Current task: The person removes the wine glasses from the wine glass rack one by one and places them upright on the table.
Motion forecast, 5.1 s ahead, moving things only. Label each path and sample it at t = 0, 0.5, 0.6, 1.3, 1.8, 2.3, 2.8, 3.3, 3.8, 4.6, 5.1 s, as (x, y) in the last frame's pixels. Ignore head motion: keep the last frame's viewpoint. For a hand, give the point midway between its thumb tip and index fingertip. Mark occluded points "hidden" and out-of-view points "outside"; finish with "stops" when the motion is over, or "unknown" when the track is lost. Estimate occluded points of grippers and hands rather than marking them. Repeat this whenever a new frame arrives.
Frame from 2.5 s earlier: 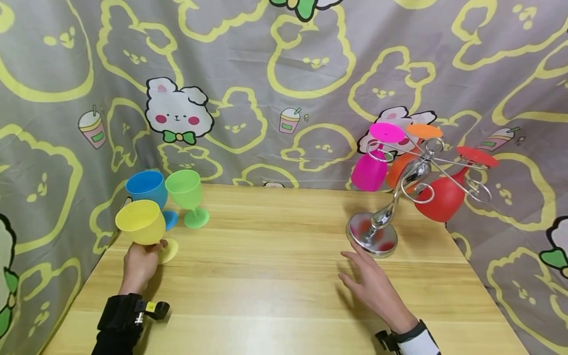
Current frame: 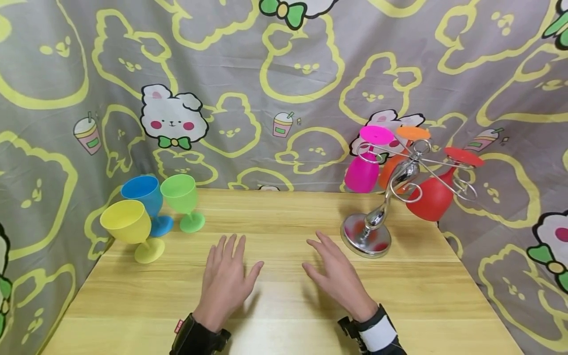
red plastic wine glass: (437, 192) (437, 192) (437, 192) (437, 192) (437, 192) (437, 192) (429, 191) (432, 194) (446, 202) (433, 177) (449, 201)
left hand: (256, 251) (269, 254) (269, 255) (270, 258) (273, 259) (275, 262) (276, 263) (276, 266) (278, 269) unknown
right hand: (312, 253) (308, 251) (307, 251) (348, 232) (462, 169) (477, 141) (460, 152) (465, 158) (475, 158) (471, 142) (504, 168)

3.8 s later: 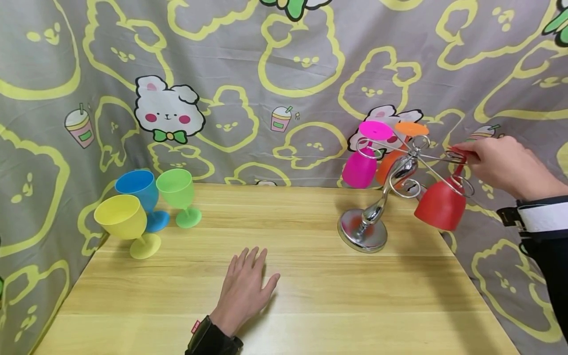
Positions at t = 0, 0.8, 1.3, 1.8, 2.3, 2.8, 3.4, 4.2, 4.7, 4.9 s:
red plastic wine glass: (444, 198) (432, 173) (446, 198) (410, 233) (359, 237) (310, 237) (277, 237) (278, 239) (257, 234) (241, 234)
right hand: (473, 155) (469, 139) (501, 165) (449, 223) (378, 246) (332, 246) (302, 252) (297, 256) (312, 250) (322, 249)

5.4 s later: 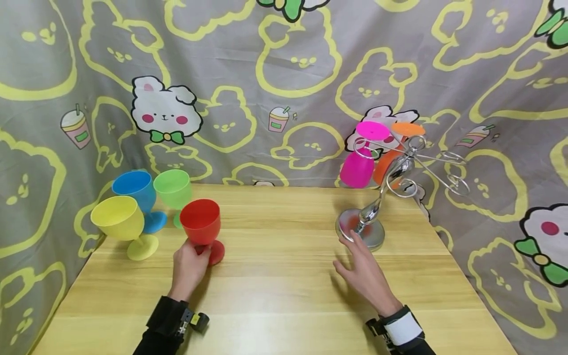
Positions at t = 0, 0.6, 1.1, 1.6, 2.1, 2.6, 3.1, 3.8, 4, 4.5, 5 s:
red plastic wine glass: (202, 228) (173, 226) (162, 226) stops
left hand: (211, 247) (186, 244) (177, 244) (177, 249) (224, 256) (258, 255) (259, 263) stops
right hand: (344, 251) (352, 254) (352, 254) (352, 253) (336, 248) (319, 242) (333, 219) (429, 107) (427, 113) (416, 129) (424, 133)

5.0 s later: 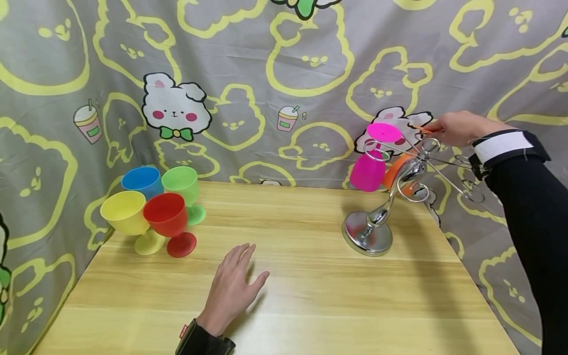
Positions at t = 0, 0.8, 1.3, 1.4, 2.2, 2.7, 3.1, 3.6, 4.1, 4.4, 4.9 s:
orange plastic wine glass: (400, 166) (413, 171) (399, 147) (397, 141) (421, 92) (365, 165) (341, 219) (311, 240) (296, 241) (297, 241) (291, 243)
right hand: (438, 136) (431, 129) (430, 107) (430, 101) (497, 40) (423, 140) (358, 230) (323, 264) (302, 266) stops

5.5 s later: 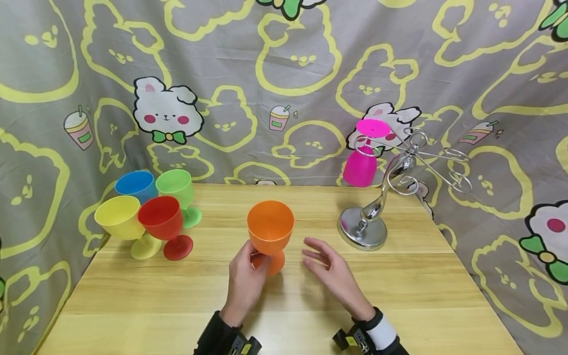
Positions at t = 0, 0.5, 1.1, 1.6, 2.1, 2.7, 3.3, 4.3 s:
orange plastic wine glass: (270, 234) (247, 235) (230, 220) (217, 202) (212, 196) stops
left hand: (275, 249) (252, 248) (236, 236) (226, 217) (222, 212) (220, 212) (243, 239) (266, 258)
right hand: (310, 251) (338, 254) (345, 266) (342, 270) (343, 273) (342, 271) (333, 263) (323, 251)

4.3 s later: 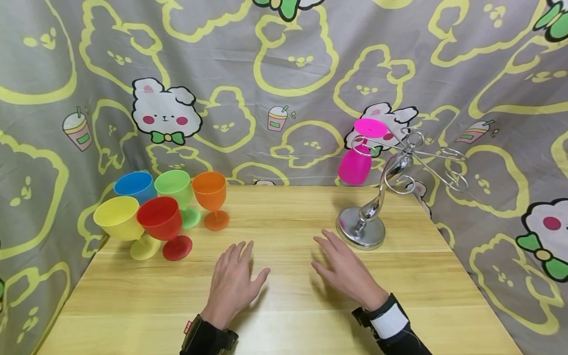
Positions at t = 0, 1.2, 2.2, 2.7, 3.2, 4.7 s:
pink plastic wine glass: (358, 160) (357, 161) (369, 162) (364, 170) (337, 156) (319, 224)
left hand: (265, 257) (269, 267) (273, 273) (276, 276) (278, 277) (273, 263)
right hand: (321, 250) (384, 123) (388, 123) (397, 136) (371, 122) (345, 233)

